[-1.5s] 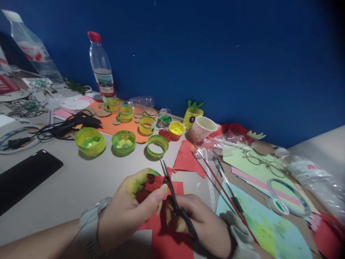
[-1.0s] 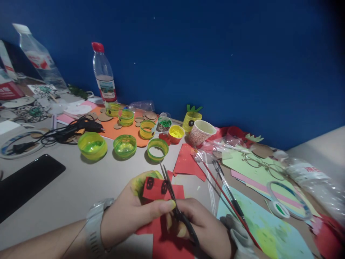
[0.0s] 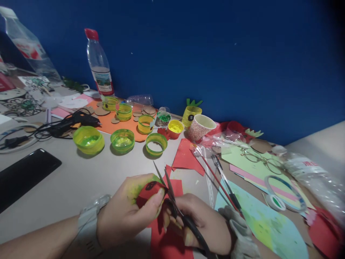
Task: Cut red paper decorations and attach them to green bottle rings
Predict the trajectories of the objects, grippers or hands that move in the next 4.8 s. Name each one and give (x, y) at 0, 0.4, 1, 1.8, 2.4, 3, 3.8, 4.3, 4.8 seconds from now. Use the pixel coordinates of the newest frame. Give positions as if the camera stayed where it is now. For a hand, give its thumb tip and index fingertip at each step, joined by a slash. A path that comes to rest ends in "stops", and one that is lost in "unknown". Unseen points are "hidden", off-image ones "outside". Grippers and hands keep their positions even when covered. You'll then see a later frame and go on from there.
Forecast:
small red paper piece with drawn eyes: (151, 191) (150, 189) (149, 185) (150, 178) (156, 173) (157, 172) stops
left hand: (161, 189)/(161, 203) (161, 188)/(159, 202) (162, 184)/(156, 201) (155, 175)/(153, 192) (160, 180)/(156, 200) (158, 181)/(155, 200) (158, 182)/(155, 201) (158, 183)/(155, 203) (158, 181)/(155, 199)
right hand: (180, 244)/(164, 234) (181, 239)/(165, 233) (177, 238)/(166, 233) (171, 235)/(170, 229) (171, 230)/(170, 226) (172, 232)/(170, 227) stops

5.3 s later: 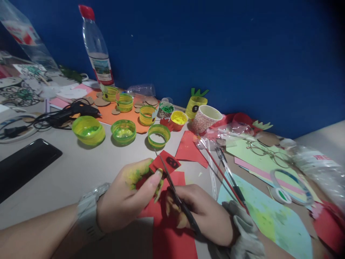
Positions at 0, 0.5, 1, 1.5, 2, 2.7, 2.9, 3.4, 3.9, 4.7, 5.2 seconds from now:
small red paper piece with drawn eyes: (165, 163) (170, 162) (170, 160) (172, 163) (173, 164) (172, 167) (173, 170) (172, 165) (174, 164) (173, 167) (173, 169)
left hand: (161, 169)/(165, 185) (159, 168)/(155, 188) (159, 167)/(156, 185) (159, 168)/(157, 184) (160, 169)/(157, 185) (158, 171)/(157, 186) (158, 172)/(158, 185) (160, 168)/(158, 183) (159, 169)/(157, 184) (157, 171)/(156, 185) (158, 171)/(157, 182)
right hand: (171, 224)/(175, 218) (171, 222)/(174, 218) (171, 218)/(174, 215) (169, 218)/(177, 215) (165, 217)/(175, 216) (166, 216)/(177, 215) (165, 216)/(177, 214) (162, 212)/(178, 211) (167, 212)/(177, 212) (165, 212)/(178, 212) (162, 211)/(178, 213)

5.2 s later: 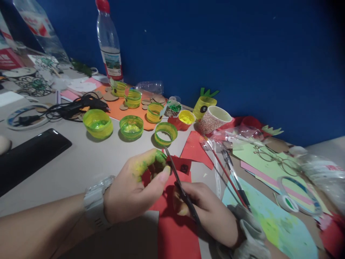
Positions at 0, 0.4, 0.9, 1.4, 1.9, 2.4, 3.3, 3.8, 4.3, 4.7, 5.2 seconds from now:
left hand: (166, 167)/(165, 178) (166, 165)/(167, 174) (165, 165)/(167, 174) (164, 164)/(165, 174) (163, 161)/(163, 174) (162, 162)/(164, 172) (162, 164)/(163, 176) (164, 165)/(167, 175) (168, 166)/(173, 172) (167, 168)/(169, 177) (167, 167)/(168, 177)
right hand: (168, 207)/(183, 210) (168, 206)/(182, 207) (171, 207)/(182, 209) (174, 210)/(181, 211) (175, 211)/(181, 212) (173, 211)/(181, 212) (175, 212)/(180, 210) (176, 211)/(181, 210) (177, 210)/(183, 211) (178, 215)/(181, 212) (177, 214)/(182, 211)

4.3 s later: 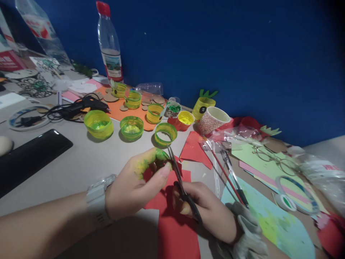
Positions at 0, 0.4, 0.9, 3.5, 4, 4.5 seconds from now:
black-handled scissors: (181, 184) (181, 186) (180, 186) hidden hidden (252, 192)
tiny black-inked paper eye cutout: (171, 163) (171, 164) (171, 164) (175, 166) (177, 166) (179, 164)
left hand: (169, 166)/(173, 172) (168, 168)/(169, 177) (167, 168)/(168, 177) (174, 163)/(169, 181) (174, 164)/(169, 181) (176, 165)/(175, 180)

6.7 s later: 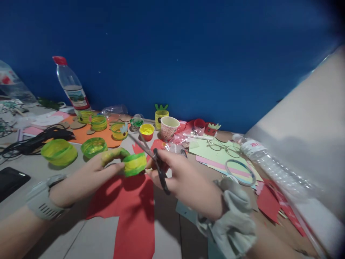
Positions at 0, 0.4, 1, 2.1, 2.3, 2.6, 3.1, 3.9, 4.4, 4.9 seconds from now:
black-handled scissors: (154, 156) (146, 171) (143, 178) (141, 185) (141, 186) (151, 166) (158, 162) (161, 159) (156, 164) (154, 163)
tiny black-inked paper eye cutout: hidden hidden hidden hidden hidden (132, 173) (129, 167) (124, 160) (121, 152) (121, 152)
green bottle ring with red zigzag trim: (135, 164) (136, 181) (135, 181) (130, 180) (128, 182) (130, 177) (128, 167) (125, 163) (124, 146) (124, 146)
left hand: (127, 160)/(133, 156) (131, 171)/(140, 169) (133, 176)/(144, 176) (141, 188)/(149, 180) unknown
right hand: (154, 175)/(151, 175) (168, 179)/(163, 180) (165, 180)/(157, 182) (160, 184)/(153, 183) (160, 184)/(152, 185) (154, 173)/(153, 172) (140, 171)/(147, 170) (139, 170)/(145, 168) (138, 174)/(142, 172) (137, 174)/(141, 172)

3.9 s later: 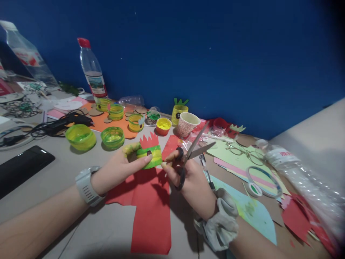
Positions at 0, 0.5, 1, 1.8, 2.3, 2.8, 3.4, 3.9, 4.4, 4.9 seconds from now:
black-handled scissors: (186, 157) (179, 161) (175, 159) (178, 163) (201, 152) (215, 153) (181, 159) (177, 162) (181, 161) (178, 170)
small red paper piece with drawn eyes: hidden hidden hidden hidden hidden (176, 168) hidden hidden (158, 168) (156, 175)
tiny black-inked paper eye cutout: (149, 153) (146, 145) stops
green bottle ring with red zigzag trim: (149, 157) (146, 138) stops
large red paper sheet: (151, 200) (151, 200) (154, 204) (154, 201) (156, 216) (151, 212) (145, 194) (152, 201) stops
left hand: (155, 156)/(153, 151) (149, 152)/(143, 133) (129, 183)/(123, 161) (145, 199)/(145, 177) (152, 218)/(146, 206) (138, 192)/(131, 198) (138, 173)/(130, 180) (145, 166)/(144, 155) (158, 171)/(159, 169) (149, 176)/(149, 183)
right hand: (161, 165)/(167, 164) (159, 169)/(163, 168) (157, 168)/(161, 167) (161, 166)/(163, 167) (174, 153)/(175, 156) (186, 149)/(183, 150) (179, 169)/(183, 169) (183, 171)/(184, 171) (162, 174)/(164, 172) (153, 176)/(155, 173)

